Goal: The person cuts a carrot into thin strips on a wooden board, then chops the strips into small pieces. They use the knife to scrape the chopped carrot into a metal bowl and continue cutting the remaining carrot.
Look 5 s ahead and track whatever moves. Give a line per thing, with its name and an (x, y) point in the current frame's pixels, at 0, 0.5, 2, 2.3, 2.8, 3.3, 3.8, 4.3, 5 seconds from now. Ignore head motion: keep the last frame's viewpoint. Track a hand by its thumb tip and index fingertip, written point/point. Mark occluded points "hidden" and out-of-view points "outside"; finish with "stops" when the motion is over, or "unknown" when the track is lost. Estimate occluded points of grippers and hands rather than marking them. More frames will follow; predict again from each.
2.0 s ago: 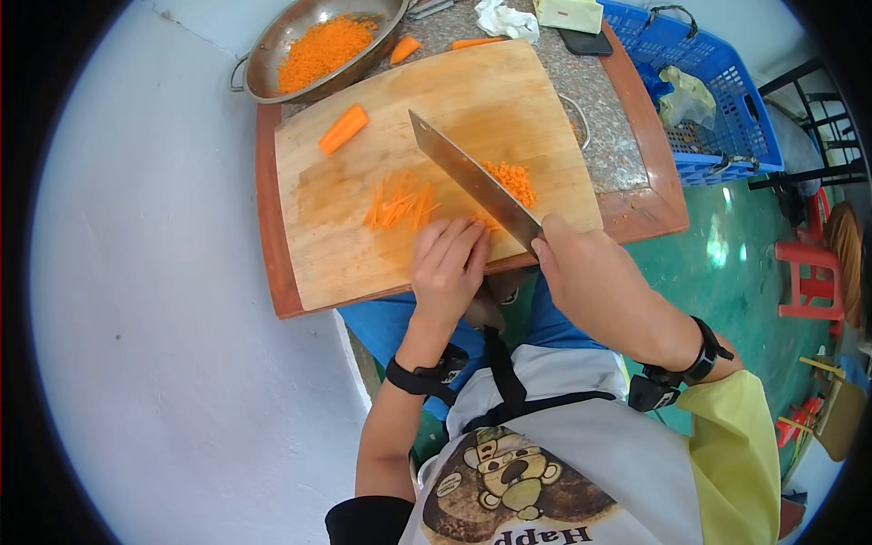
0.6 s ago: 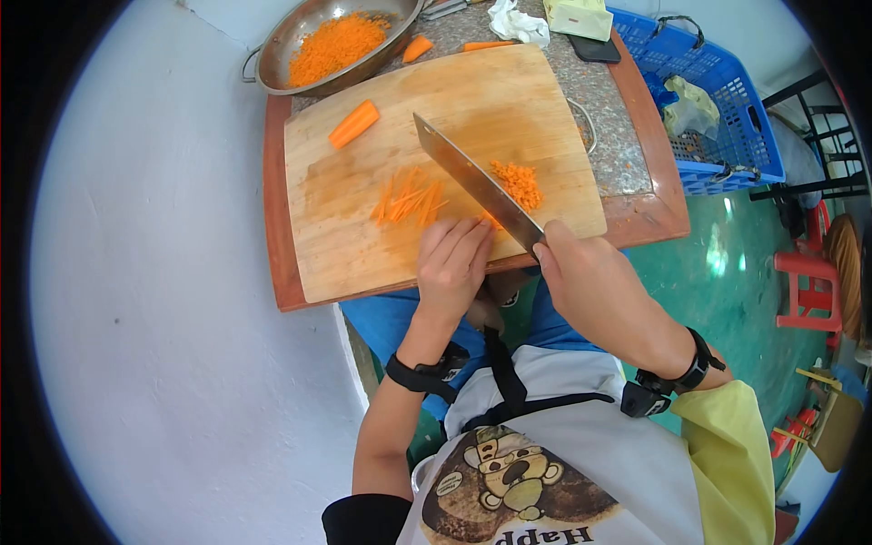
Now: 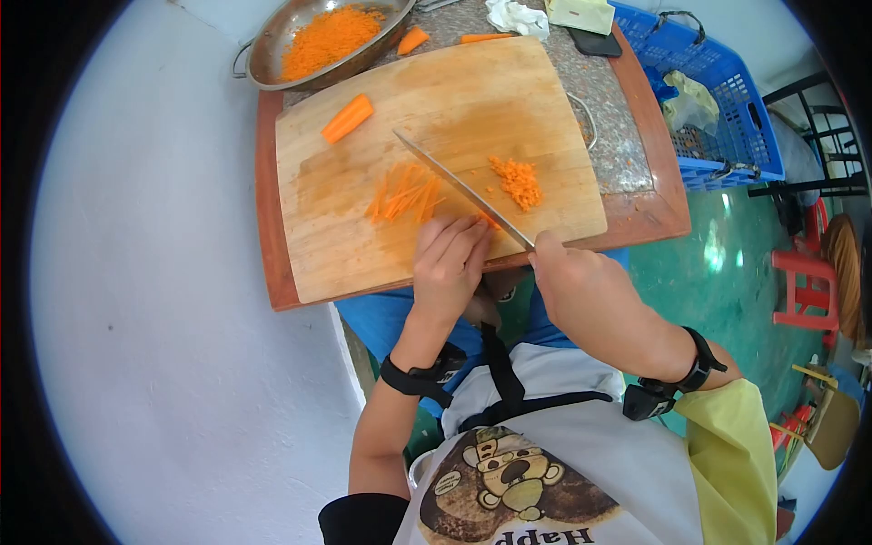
steel cleaver: (470, 193) (475, 186) (483, 200) (489, 197) (502, 196) (493, 200) (489, 202) (485, 204) (533, 173)
right hand: (546, 278)/(553, 265) (546, 265)/(552, 251) (559, 280)/(561, 268) (561, 270)/(564, 258) (564, 262)/(579, 266) (554, 269)/(573, 273) unknown

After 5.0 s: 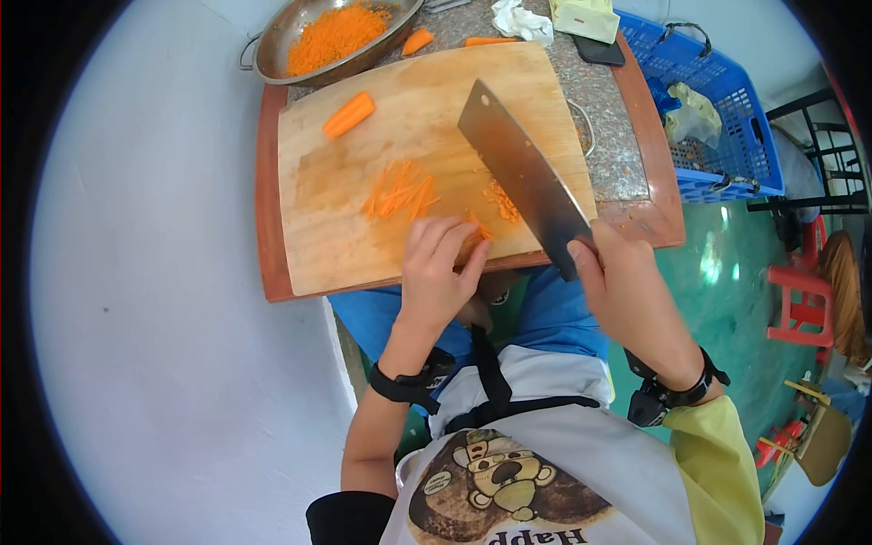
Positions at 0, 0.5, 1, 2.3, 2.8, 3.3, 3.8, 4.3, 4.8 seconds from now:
steel cleaver: (527, 177) (545, 176) (551, 178) (502, 214) (496, 216) (493, 216) (497, 196) (487, 208) (483, 209)
small bundle of carrot strips: (476, 232) (482, 231) (488, 218) (470, 217) stops
left hand: (478, 237)/(474, 228) (485, 236)/(479, 223) (489, 228)/(488, 210) (470, 236)/(463, 221) stops
right hand: (575, 247)/(589, 253) (593, 246)/(604, 254) (594, 250)/(605, 255) (573, 278)/(583, 269) (567, 280)/(580, 276) (563, 286)/(572, 281) (557, 265)/(575, 267) (551, 274)/(565, 272) (551, 282)/(560, 277)

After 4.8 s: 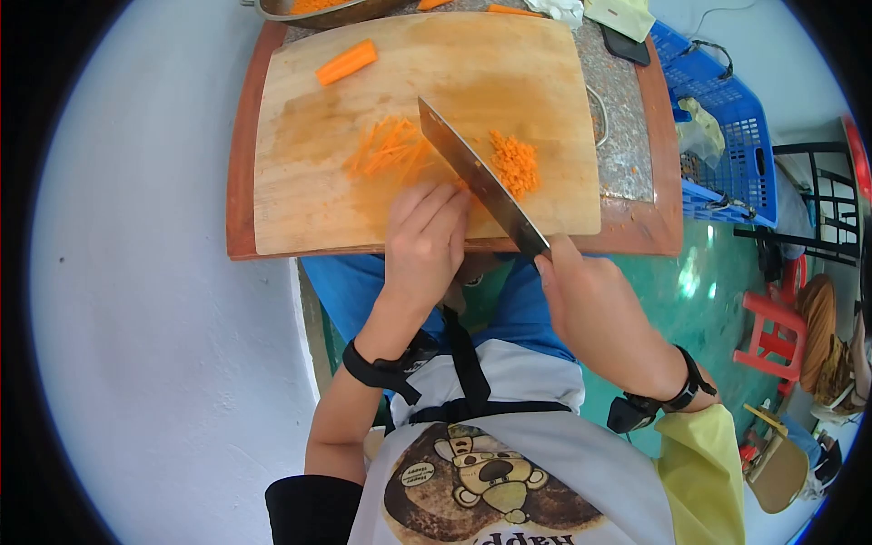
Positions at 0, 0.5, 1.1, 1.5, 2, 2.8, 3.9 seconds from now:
steel cleaver: (484, 181) (503, 185) (496, 199) (506, 198) (511, 200) (495, 207) (492, 211)
right hand: (548, 274)/(559, 269) (558, 271)/(573, 276) (556, 283)/(573, 288) (564, 280)/(581, 283) (570, 289)/(589, 297) (559, 289)/(578, 294) (554, 297)/(573, 301)

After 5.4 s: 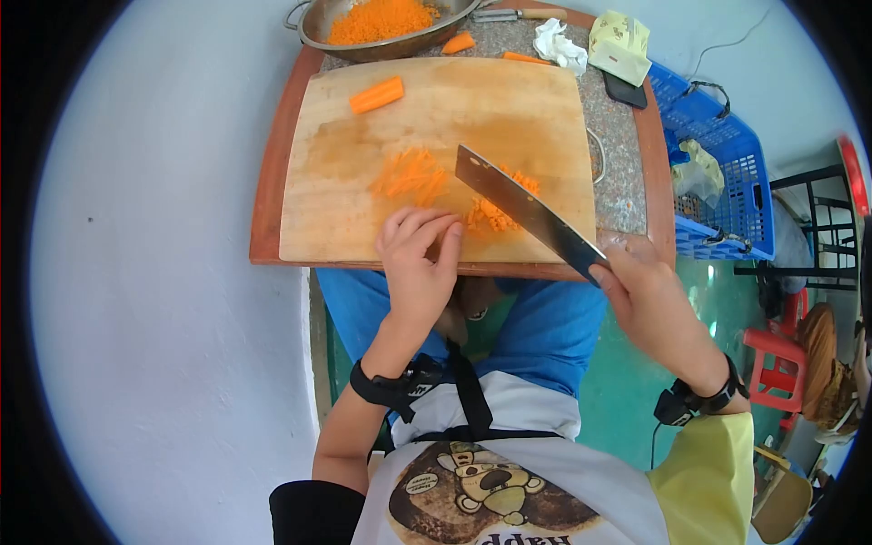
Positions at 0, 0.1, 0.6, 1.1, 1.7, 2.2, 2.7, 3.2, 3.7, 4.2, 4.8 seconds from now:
steel cleaver: (531, 214) (537, 208) (519, 228) (518, 229) (518, 238) (515, 240) (513, 242) (519, 240) (510, 241) (503, 242) (499, 244)
left hand: (455, 228)/(451, 221) (442, 220)/(440, 212) (435, 175)/(456, 188) (433, 182)/(457, 199) (444, 187)/(458, 212) (437, 192)/(454, 215) (427, 197)/(448, 212) (438, 187)/(453, 213) (428, 190)/(448, 208) (420, 189)/(442, 208) (415, 193)/(438, 210)
right hand: (596, 274)/(611, 273) (603, 265)/(620, 267) (593, 266)/(612, 269) (592, 270)/(608, 267) (594, 284)/(602, 273) (593, 282)/(604, 274) (587, 277)/(606, 278) (594, 279)/(612, 277) (590, 287)/(599, 278) (581, 288)/(597, 287) (578, 288)/(594, 285)

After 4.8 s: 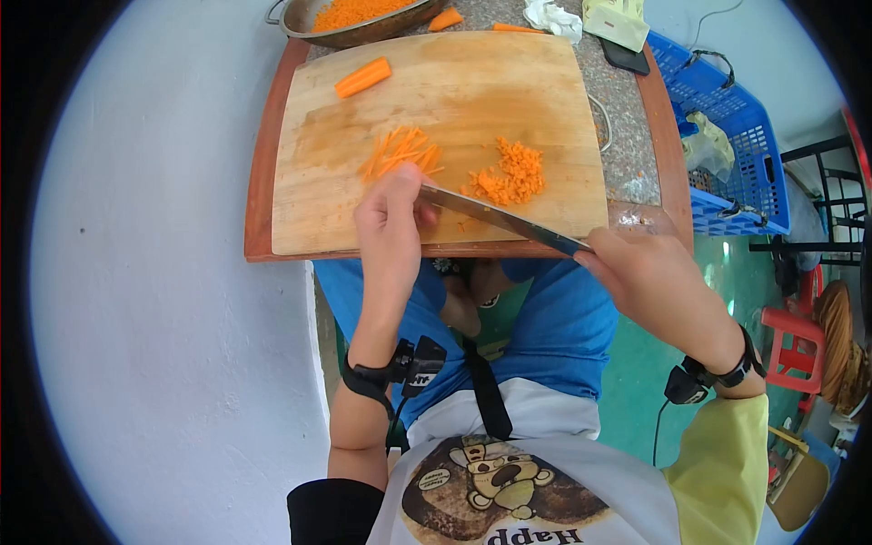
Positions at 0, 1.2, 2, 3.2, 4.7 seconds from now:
steel cleaver: (499, 218) (499, 218) (502, 218) (502, 220) (529, 214)
left hand: (402, 168)/(430, 187) (405, 166)/(427, 197) (403, 171)/(432, 191) (402, 177)/(430, 195) (427, 146)/(456, 183)
right hand: (591, 263)/(608, 259) (591, 266)/(610, 261) (591, 268)/(614, 263) (593, 263)/(612, 258) (675, 169)/(683, 182)

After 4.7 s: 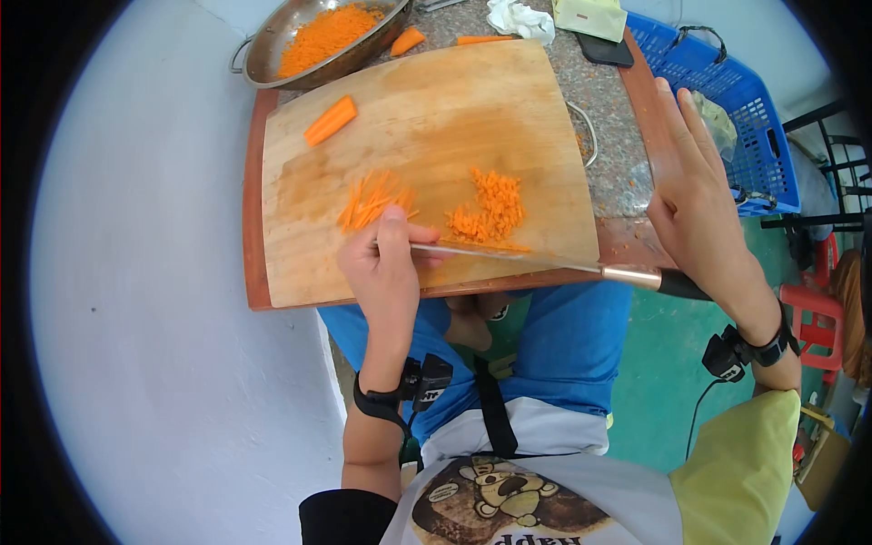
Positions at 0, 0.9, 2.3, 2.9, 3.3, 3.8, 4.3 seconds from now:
steel cleaver: (504, 259) (506, 236) (498, 253) (502, 246) (497, 250) (494, 256) (496, 245)
right hand: (665, 185)/(674, 198) (616, 260)/(612, 234) (603, 256)/(610, 240) (599, 245)/(619, 243) (609, 260)/(601, 239) (601, 267)/(603, 252) (601, 251)/(611, 240)

